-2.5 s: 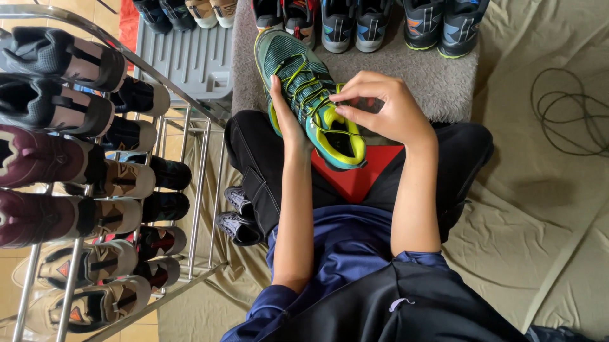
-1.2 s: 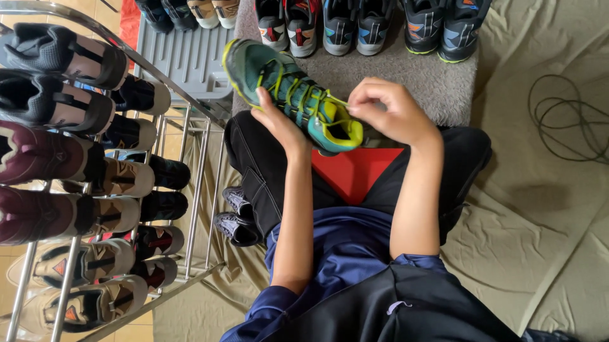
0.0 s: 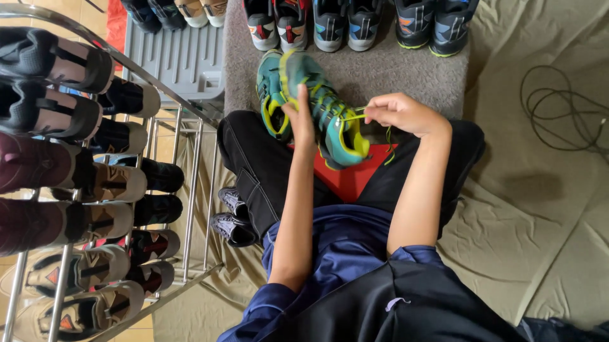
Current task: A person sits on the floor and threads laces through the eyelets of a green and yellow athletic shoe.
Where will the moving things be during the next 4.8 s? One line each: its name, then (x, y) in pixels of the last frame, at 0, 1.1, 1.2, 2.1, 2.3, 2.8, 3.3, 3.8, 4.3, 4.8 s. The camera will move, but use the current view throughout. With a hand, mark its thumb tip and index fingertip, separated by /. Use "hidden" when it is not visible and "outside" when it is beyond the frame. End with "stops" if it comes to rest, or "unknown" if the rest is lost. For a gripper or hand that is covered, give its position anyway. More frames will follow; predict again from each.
teal and yellow athletic shoe: (324, 109) (339, 111) stops
neon yellow shoelace: (350, 114) (361, 92) (362, 89) (336, 107) (338, 101) (341, 85) (341, 87) (331, 84) stops
left hand: (303, 80)/(293, 96) (350, 89)/(361, 103) (348, 96)/(352, 104) (331, 75)/(334, 81) (335, 97)/(338, 79) (336, 83)/(339, 71) (336, 85)/(333, 77) (332, 84)/(328, 70) stops
right hand: (368, 115)/(368, 122) (373, 78)/(374, 95) (382, 73)/(383, 91) (350, 133)/(350, 143) (357, 118)/(356, 126) (346, 80)/(344, 84) (349, 82)/(350, 84) (338, 91)/(337, 86) (335, 90)/(339, 84) (331, 91)/(335, 84)

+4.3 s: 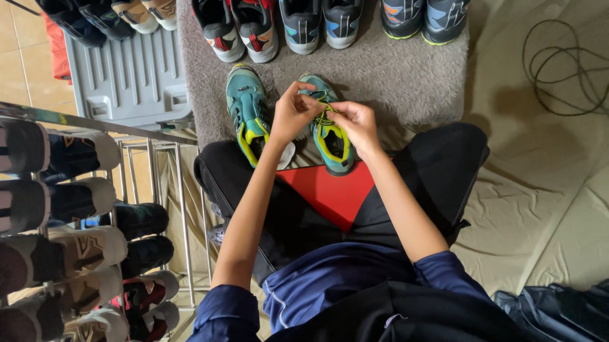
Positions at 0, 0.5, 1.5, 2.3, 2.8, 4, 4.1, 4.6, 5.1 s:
left hand: (323, 109)/(314, 91) (323, 110)/(316, 91) (323, 115)/(324, 108) (319, 102)/(319, 102) (311, 86)/(314, 91) (301, 93)/(290, 75) (299, 91)/(280, 80) (297, 94)/(287, 83) (298, 87)/(288, 81)
right hand: (325, 115)/(328, 105) (320, 117)/(323, 106) (327, 112)/(344, 102) (325, 117)/(324, 102) (314, 124)/(328, 126) (318, 119)/(331, 121) (316, 120)/(328, 123) (322, 127)/(324, 126) (316, 127)/(319, 121)

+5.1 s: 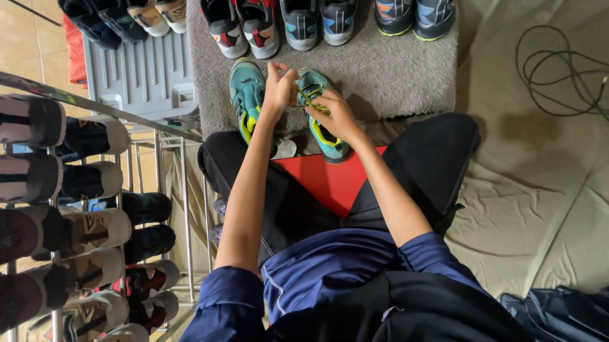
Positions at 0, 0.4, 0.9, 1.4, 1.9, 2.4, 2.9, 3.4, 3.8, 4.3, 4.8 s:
left hand: (292, 74)/(284, 69) (294, 76)/(285, 69) (320, 101)/(313, 81) (308, 111)/(323, 102) (324, 121)/(319, 115) (329, 122)/(318, 119) (316, 124)/(315, 120) (312, 124)/(316, 118) (323, 126)/(318, 120) (313, 123)/(313, 123) (323, 122)/(302, 104)
right hand: (308, 110)/(312, 106) (317, 106)/(317, 105) (327, 116)/(327, 109) (344, 113)/(337, 105) (337, 117)/(332, 112) (336, 125)/(336, 113) (325, 121)/(326, 114) (325, 118)/(326, 114) (326, 115)/(327, 111) stops

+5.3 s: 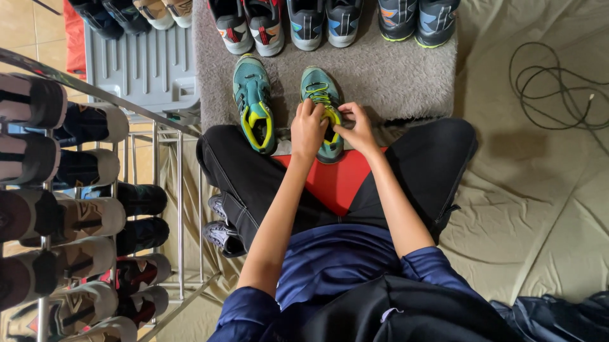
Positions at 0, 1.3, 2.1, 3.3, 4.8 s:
teal and yellow athletic shoe: (323, 113) (321, 113) outside outside outside
teal and yellow athletic shoe: (253, 104) (253, 104) (247, 89) (288, 93) (315, 94)
neon yellow shoelace: (322, 99) (318, 100) outside hidden hidden
left hand: (327, 121)/(320, 114) (292, 124)/(298, 121) (275, 124)/(248, 108) (304, 133)/(282, 115) (323, 106)/(316, 85)
right hand: (334, 126)/(339, 108) (328, 128)/(343, 110) (319, 7)/outside (324, 127)/(326, 114) (328, 122)/(321, 110)

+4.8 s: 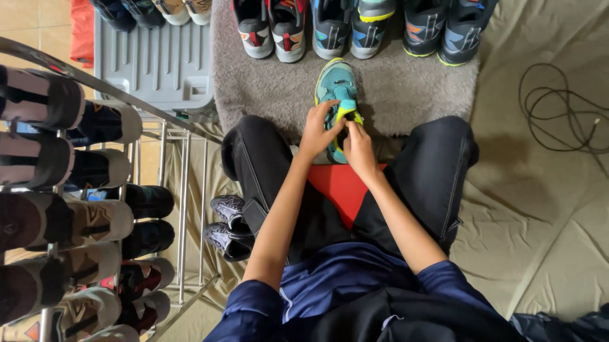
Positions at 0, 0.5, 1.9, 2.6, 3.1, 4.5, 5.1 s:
teal and yellow athletic shoe: (338, 107) (332, 109) (343, 107) (342, 107) (342, 106) (334, 120) (334, 120)
neon yellow shoelace: hidden hidden (355, 127) (362, 130) (417, 98) (422, 188) (389, 194)
left hand: (346, 121)/(340, 100) (318, 110)/(325, 95) (328, 127)/(333, 127) (328, 129)/(347, 116) (329, 131)/(344, 121) (439, 207)/(414, 168) (405, 185)/(389, 175)
right hand: (348, 136)/(342, 123) (332, 136)/(331, 129) (355, 128)/(350, 123) (354, 135)/(354, 117) (423, 103)/(417, 90) (437, 185)/(471, 174) (438, 189)/(438, 186)

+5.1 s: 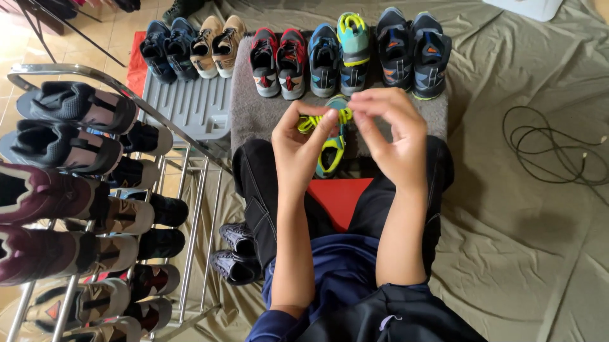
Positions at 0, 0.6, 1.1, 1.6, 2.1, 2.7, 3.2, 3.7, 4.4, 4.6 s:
neon yellow shoelace: (324, 119) (314, 106) (304, 94) (297, 108) (286, 106) (301, 100) (308, 101) (327, 107) (321, 111) (334, 122)
left hand: (335, 114)/(328, 112) (307, 109)/(303, 106) (302, 111)/(295, 97) (305, 113)/(295, 96) (283, 113)/(279, 94) (281, 112)/(279, 99) (277, 111)/(269, 100) (319, 116)/(313, 104) (324, 113)/(314, 114) (332, 121)/(317, 121)
right hand: (352, 109)/(349, 104) (411, 94)/(409, 89) (437, 89)/(435, 87) (320, 114)/(334, 75) (311, 108)/(317, 85) (364, 96)/(365, 103) (407, 84)/(399, 94) (364, 99)/(355, 89) (347, 133)/(358, 92) (347, 131)/(348, 124)

